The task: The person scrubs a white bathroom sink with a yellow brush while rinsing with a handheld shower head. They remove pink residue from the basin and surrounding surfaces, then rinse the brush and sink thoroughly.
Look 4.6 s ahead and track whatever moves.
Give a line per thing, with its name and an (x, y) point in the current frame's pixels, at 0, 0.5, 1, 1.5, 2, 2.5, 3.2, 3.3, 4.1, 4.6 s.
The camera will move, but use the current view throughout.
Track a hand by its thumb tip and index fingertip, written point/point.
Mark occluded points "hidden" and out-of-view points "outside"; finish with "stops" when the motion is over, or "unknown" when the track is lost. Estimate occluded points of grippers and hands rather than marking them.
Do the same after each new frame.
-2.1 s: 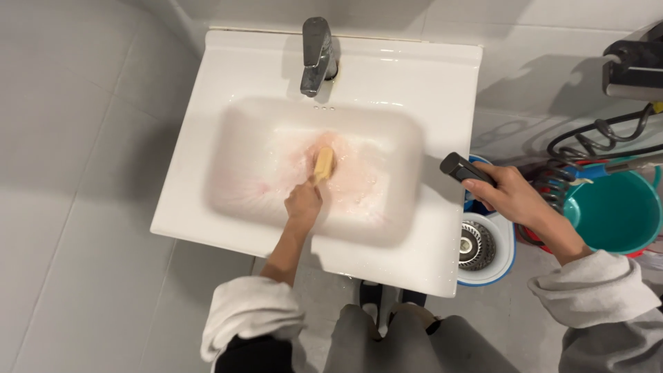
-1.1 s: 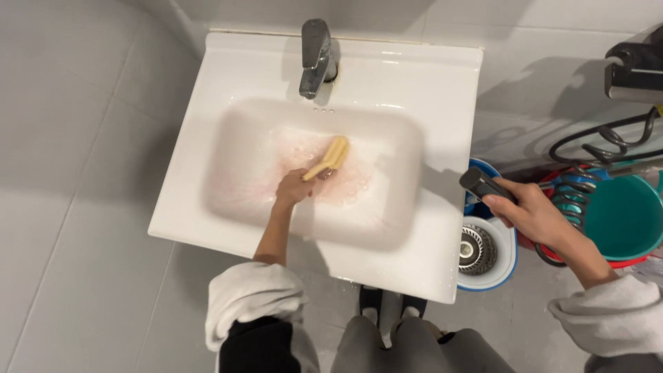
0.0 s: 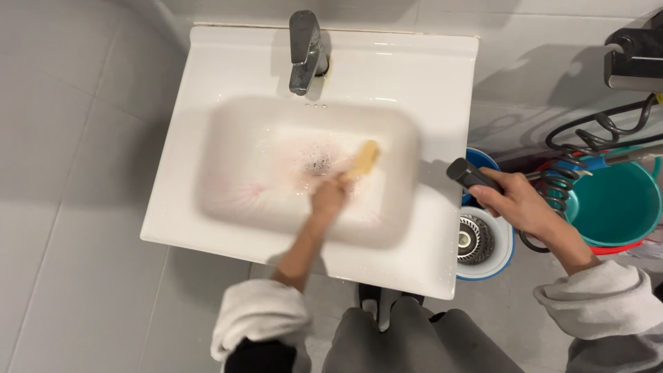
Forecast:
yellow scrub brush: (362, 164) (373, 189) (376, 230) (382, 216) (263, 197) (258, 205) (250, 134) (255, 145) (222, 143) (231, 203)
black handheld shower sprayer with coiled hose: (474, 177) (461, 194) (475, 189) (443, 202) (460, 200) (443, 212) (355, 194) (328, 206) (303, 202) (313, 208)
left hand: (343, 182)/(342, 173) (361, 203)/(360, 201) (371, 236)/(373, 237) (376, 228)/(375, 226) (278, 229)/(271, 217) (257, 228)/(260, 222) (236, 156)/(243, 156) (242, 163)/(248, 163) (198, 159)/(207, 159) (212, 208)/(215, 212)
right hand: (474, 187)/(487, 203) (454, 203)/(472, 219) (467, 203)/(473, 210) (440, 210)/(455, 216) (456, 220)/(457, 214) (442, 225)/(451, 228) (351, 214)/(369, 214) (324, 221)/(342, 216) (289, 217)/(316, 214) (301, 218)/(326, 218)

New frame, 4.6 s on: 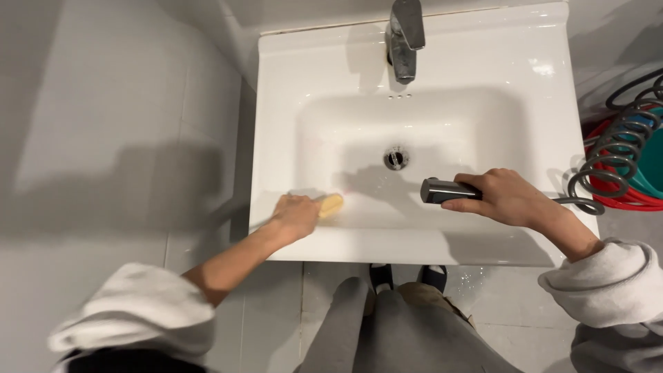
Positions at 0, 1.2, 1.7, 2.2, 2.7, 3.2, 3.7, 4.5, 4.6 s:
yellow scrub brush: (326, 207) (360, 216) (312, 203) (417, 209) (440, 189) (387, 175) (323, 205) (320, 187) (285, 196)
black handheld shower sprayer with coiled hose: (451, 192) (463, 200) (501, 188) (607, 192) (541, 260) (484, 262) (451, 188) (407, 188) (396, 214)
left hand: (310, 215)/(310, 219) (330, 225)/(342, 229) (302, 219)/(301, 222) (402, 223)/(400, 220) (438, 196)/(420, 194) (393, 189)/(395, 188) (317, 233)/(314, 220) (324, 233)/(317, 219) (290, 236)/(282, 216)
right hand: (443, 203)/(464, 200) (461, 220)/(470, 207) (496, 205)/(513, 204) (604, 214)/(596, 189) (544, 276)/(550, 266) (486, 276)/(513, 265) (455, 208)/(474, 208) (414, 222)/(415, 208) (402, 224)/(401, 208)

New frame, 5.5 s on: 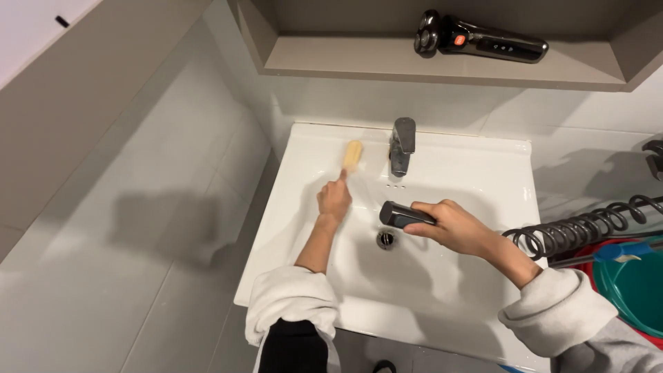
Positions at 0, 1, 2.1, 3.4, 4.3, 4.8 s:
yellow scrub brush: (351, 159) (361, 165) (416, 170) (411, 117) (417, 155) (469, 167)
black handheld shower sprayer with coiled hose: (407, 217) (472, 236) (490, 244) (494, 201) (510, 212) (511, 197)
left hand: (334, 186)/(335, 187) (351, 187)/(351, 176) (396, 199)/(403, 183) (391, 136)/(396, 129) (418, 182)/(416, 175) (447, 188)/(448, 177)
right hand: (409, 228)/(424, 229) (470, 250)/(488, 252) (487, 261)/(502, 264) (494, 211)/(510, 226) (506, 221)/(521, 234) (509, 206)/(519, 210)

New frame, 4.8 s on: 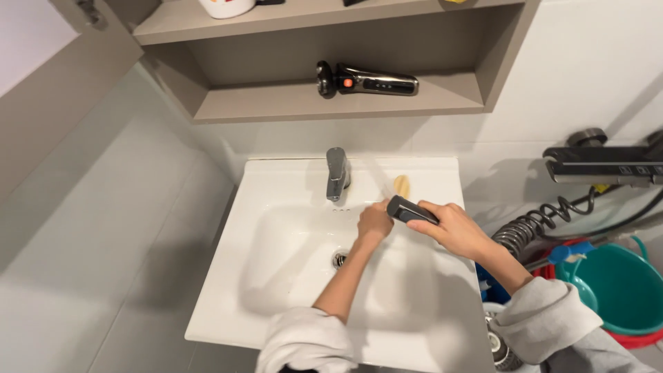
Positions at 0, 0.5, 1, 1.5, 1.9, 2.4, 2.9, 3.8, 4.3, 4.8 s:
yellow scrub brush: (400, 188) (289, 129) (352, 133) (320, 151) (278, 149) (222, 139) (261, 160) (199, 197) (187, 159) (249, 154)
black handheld shower sprayer with coiled hose: (413, 212) (375, 171) (399, 160) (346, 169) (325, 174) (316, 174) (308, 193) (280, 203) (283, 195) (307, 190)
left hand: (382, 209)/(384, 198) (305, 130)/(300, 130) (351, 128)/(341, 130) (321, 151)/(322, 150) (284, 161)/(284, 158) (241, 146)/(232, 142) (271, 166)/(266, 165) (195, 210)/(193, 201) (182, 176)/(182, 169) (250, 165)/(245, 161)
right hand: (410, 221)/(423, 223) (374, 182)/(382, 181) (395, 167)/(409, 184) (344, 176)/(360, 181) (321, 183)/(338, 185) (313, 185)/(326, 184) (303, 200)/(317, 199) (281, 217)/(285, 210) (281, 215)/(287, 203) (304, 203)/(317, 200)

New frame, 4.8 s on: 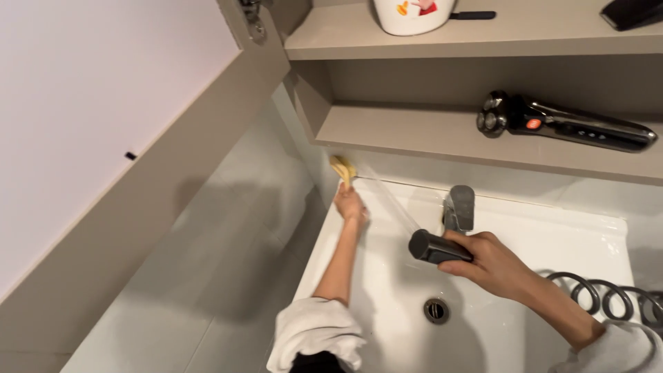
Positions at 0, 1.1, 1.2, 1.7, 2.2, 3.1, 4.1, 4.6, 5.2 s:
yellow scrub brush: (345, 172) (409, 211) (435, 214) (401, 223) (477, 253) (445, 238) (445, 241) (459, 257) (439, 239)
black handheld shower sprayer with coiled hose: (440, 249) (468, 302) (462, 303) (507, 309) (573, 324) (595, 325) (579, 314) (590, 324) (603, 322)
left hand: (346, 184)/(339, 178) (401, 243)/(402, 237) (418, 245)/(421, 229) (394, 254)/(396, 240) (460, 293)/(460, 266) (455, 256)/(441, 247) (456, 264)/(438, 247) (472, 285)/(452, 266) (449, 266)/(431, 250)
right hand: (437, 267)/(450, 263) (463, 319)/(479, 310) (458, 319)/(475, 312) (500, 321)/(519, 315) (574, 336)/(584, 331) (599, 343)/(591, 323) (582, 328)/(574, 307) (590, 331)/(593, 328) (604, 336)/(619, 345)

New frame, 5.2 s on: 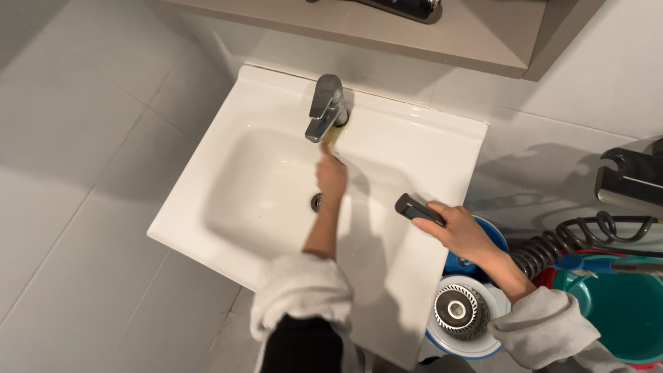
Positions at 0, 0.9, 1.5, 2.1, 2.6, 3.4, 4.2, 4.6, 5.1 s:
yellow scrub brush: (330, 139) (303, 253) (324, 245) (319, 204) (308, 205) (306, 210) (325, 212) (331, 203) (325, 199)
black handheld shower sprayer with coiled hose: (421, 211) (393, 255) (356, 259) (367, 283) (373, 280) (373, 274) (376, 275) (391, 273) (388, 269)
left hand: (335, 164)/(323, 149) (292, 261)/(294, 255) (304, 249)/(305, 247) (304, 227)/(310, 215) (292, 225)/(298, 214) (283, 234)/(289, 225) (324, 237)/(324, 234) (326, 228)/(325, 218) (330, 229)/(325, 215)
right hand: (414, 222)/(430, 231) (387, 272)/(404, 266) (352, 279)/(363, 270) (360, 298)/(378, 293) (369, 296)/(385, 290) (366, 290)/(382, 286) (368, 290)/(385, 286) (384, 290)/(398, 285) (380, 288)/(391, 279)

